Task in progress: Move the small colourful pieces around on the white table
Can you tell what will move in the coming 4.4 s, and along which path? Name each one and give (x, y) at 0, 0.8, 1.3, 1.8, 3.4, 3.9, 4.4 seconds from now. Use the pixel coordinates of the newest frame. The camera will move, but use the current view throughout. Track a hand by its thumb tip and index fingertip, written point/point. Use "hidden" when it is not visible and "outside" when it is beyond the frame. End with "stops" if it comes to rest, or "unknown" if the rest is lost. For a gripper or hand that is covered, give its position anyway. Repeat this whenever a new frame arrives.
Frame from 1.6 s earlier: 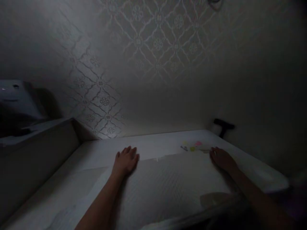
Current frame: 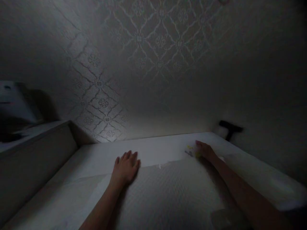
bunch of small colourful pieces: (192, 152) (159, 164) (149, 163) (149, 163) (149, 163) (149, 163) hidden
right hand: (194, 146)/(193, 143) (155, 142)/(150, 148) (156, 151)/(151, 154) (177, 171)/(175, 164) stops

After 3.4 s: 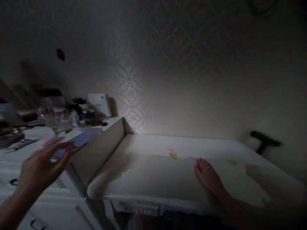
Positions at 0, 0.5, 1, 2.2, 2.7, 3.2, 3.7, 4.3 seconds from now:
bunch of small colourful pieces: (173, 155) (173, 155) hidden hidden hidden hidden hidden (142, 146)

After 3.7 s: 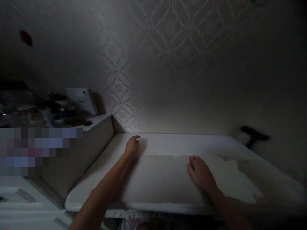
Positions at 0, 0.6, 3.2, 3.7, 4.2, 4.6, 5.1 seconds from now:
left hand: (137, 142)/(141, 137) (164, 158)/(163, 152) stops

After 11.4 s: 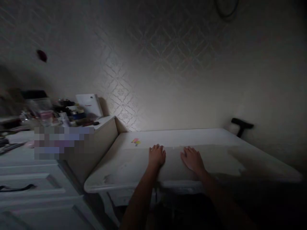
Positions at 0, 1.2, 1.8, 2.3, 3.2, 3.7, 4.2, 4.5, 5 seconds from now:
left hand: (164, 151)/(163, 148) (164, 151)/(163, 148) (164, 151)/(163, 148) (164, 151)/(163, 148) (164, 151)/(163, 148) (164, 151)/(163, 148) (164, 151)/(163, 148) (164, 151)/(163, 148) (142, 139)/(144, 137)

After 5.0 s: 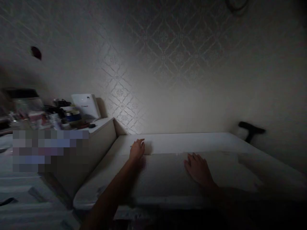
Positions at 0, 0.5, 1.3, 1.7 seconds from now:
left hand: (143, 143)/(144, 140) (141, 141)/(141, 143) (176, 147)/(176, 154) (163, 144)/(163, 141)

